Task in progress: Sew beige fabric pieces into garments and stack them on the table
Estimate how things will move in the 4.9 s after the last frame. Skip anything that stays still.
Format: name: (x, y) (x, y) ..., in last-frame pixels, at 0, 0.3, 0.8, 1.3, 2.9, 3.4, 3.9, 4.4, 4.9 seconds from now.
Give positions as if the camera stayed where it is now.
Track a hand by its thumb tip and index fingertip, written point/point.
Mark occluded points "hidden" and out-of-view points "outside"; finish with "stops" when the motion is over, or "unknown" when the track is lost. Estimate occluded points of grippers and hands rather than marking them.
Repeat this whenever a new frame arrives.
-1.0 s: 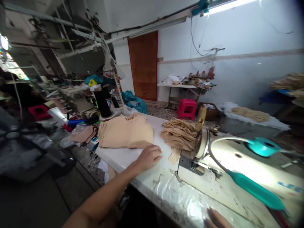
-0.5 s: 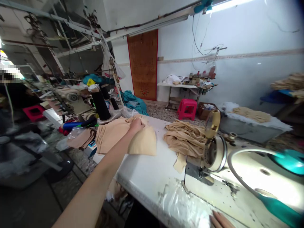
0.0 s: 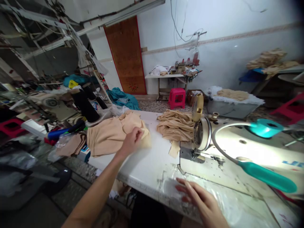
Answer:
large beige fabric garment panel: (131, 132) (132, 150) (174, 196) outside outside (196, 187) (203, 183) (196, 179) (196, 175)
left hand: (142, 134)/(141, 135) (164, 184)/(164, 186) (164, 177)/(165, 180) (180, 215)/(173, 210) (179, 192)/(176, 191) (174, 150)/(174, 147) (187, 162)/(188, 155) (177, 173)/(175, 173) (205, 220)/(216, 224)
right hand: (188, 184)/(178, 181) (156, 155)/(156, 151) (203, 204)/(198, 199) outside (266, 209)/(256, 205) unknown

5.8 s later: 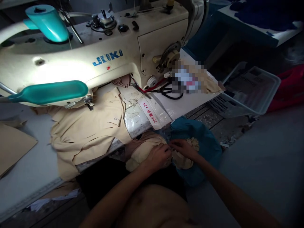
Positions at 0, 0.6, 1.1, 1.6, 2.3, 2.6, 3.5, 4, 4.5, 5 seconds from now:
large beige fabric garment panel: (88, 130) (88, 130) (88, 130) (88, 130) (95, 132) (93, 136) (98, 133) (98, 134) (96, 133) (96, 131)
small beige fabric piece: (147, 152) (146, 153) (156, 154) (77, 168) (21, 160) stops
left hand: (168, 155)/(169, 154) (167, 151)/(168, 151) (153, 141)/(151, 147) (20, 157)/(29, 162) (80, 136)/(86, 136) (78, 138)/(85, 136) (86, 131)/(94, 126) (84, 132)/(92, 129) (88, 135)/(93, 129) (90, 136)/(94, 127)
right hand: (169, 145)/(169, 147) (169, 144)/(168, 144) (169, 140)/(169, 142) (154, 141)/(156, 143) (101, 129)/(108, 130) (76, 121)/(91, 125) (90, 111)/(95, 112) (91, 111)/(94, 113) (90, 117)/(92, 116) (97, 137)/(93, 126)

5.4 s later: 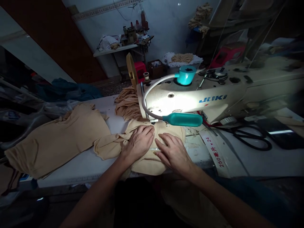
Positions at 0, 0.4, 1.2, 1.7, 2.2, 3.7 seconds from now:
large beige fabric garment panel: (153, 147) (149, 146) (147, 144) (147, 144) (156, 143) (152, 143)
left hand: (153, 136)/(156, 130) (149, 128)/(152, 124) (146, 125)/(149, 125) (146, 126)/(150, 123) (147, 135)/(153, 130) (144, 131)/(154, 127)
right hand: (156, 150)/(154, 140) (155, 143)/(153, 134) (154, 139)/(152, 130) (153, 138)/(153, 129) (167, 145)/(164, 137) unknown

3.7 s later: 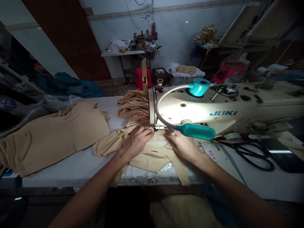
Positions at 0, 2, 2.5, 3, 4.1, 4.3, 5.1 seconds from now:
large beige fabric garment panel: (153, 151) (157, 154) (162, 156) (161, 159) (155, 158) (154, 159) (150, 161)
small beige fabric piece: (108, 144) (108, 144) (118, 168) (116, 174) hidden hidden hidden
left hand: (146, 137)/(156, 134) (145, 145)/(149, 146) (161, 156)/(159, 144) (158, 157)/(160, 148) (148, 209)/(160, 195) (158, 220)/(163, 206) (119, 152)/(118, 152)

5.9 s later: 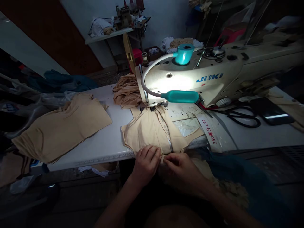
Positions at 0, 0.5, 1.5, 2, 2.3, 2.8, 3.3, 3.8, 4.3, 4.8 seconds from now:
large beige fabric garment panel: (152, 130) (150, 128) (150, 124) (151, 130) (151, 132) (154, 131) (148, 129) (147, 130) stops
left hand: (159, 156)/(163, 149) (154, 145)/(159, 139) (155, 141)/(160, 132) (151, 129)/(155, 122) (149, 122)/(153, 116) (152, 145)/(155, 146) (144, 145)/(150, 142) (160, 150)/(161, 147) (155, 157)/(154, 159) (161, 158)/(162, 157)
right hand: (165, 160)/(167, 168) (166, 153)/(158, 144) (161, 141)/(156, 130) (155, 128)/(153, 119) (155, 124)/(152, 117) (170, 168)/(164, 164) (164, 142)/(162, 139) (173, 158)/(185, 151) (166, 151)/(174, 152) (164, 154)/(169, 154)

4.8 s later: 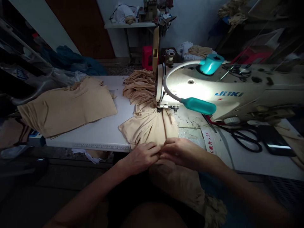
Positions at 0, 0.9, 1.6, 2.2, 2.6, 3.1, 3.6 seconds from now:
left hand: (159, 158)/(160, 158) (145, 133)/(146, 135) (140, 135)/(142, 135) (154, 148)/(154, 151) (156, 146)/(153, 150) (156, 151)/(162, 149) (156, 154)/(161, 152)
right hand: (164, 155)/(168, 156) (160, 131)/(156, 131) (161, 142)/(155, 140) (162, 139)/(158, 140) (163, 142)/(159, 145) (169, 146)/(164, 147) (170, 149)/(164, 147)

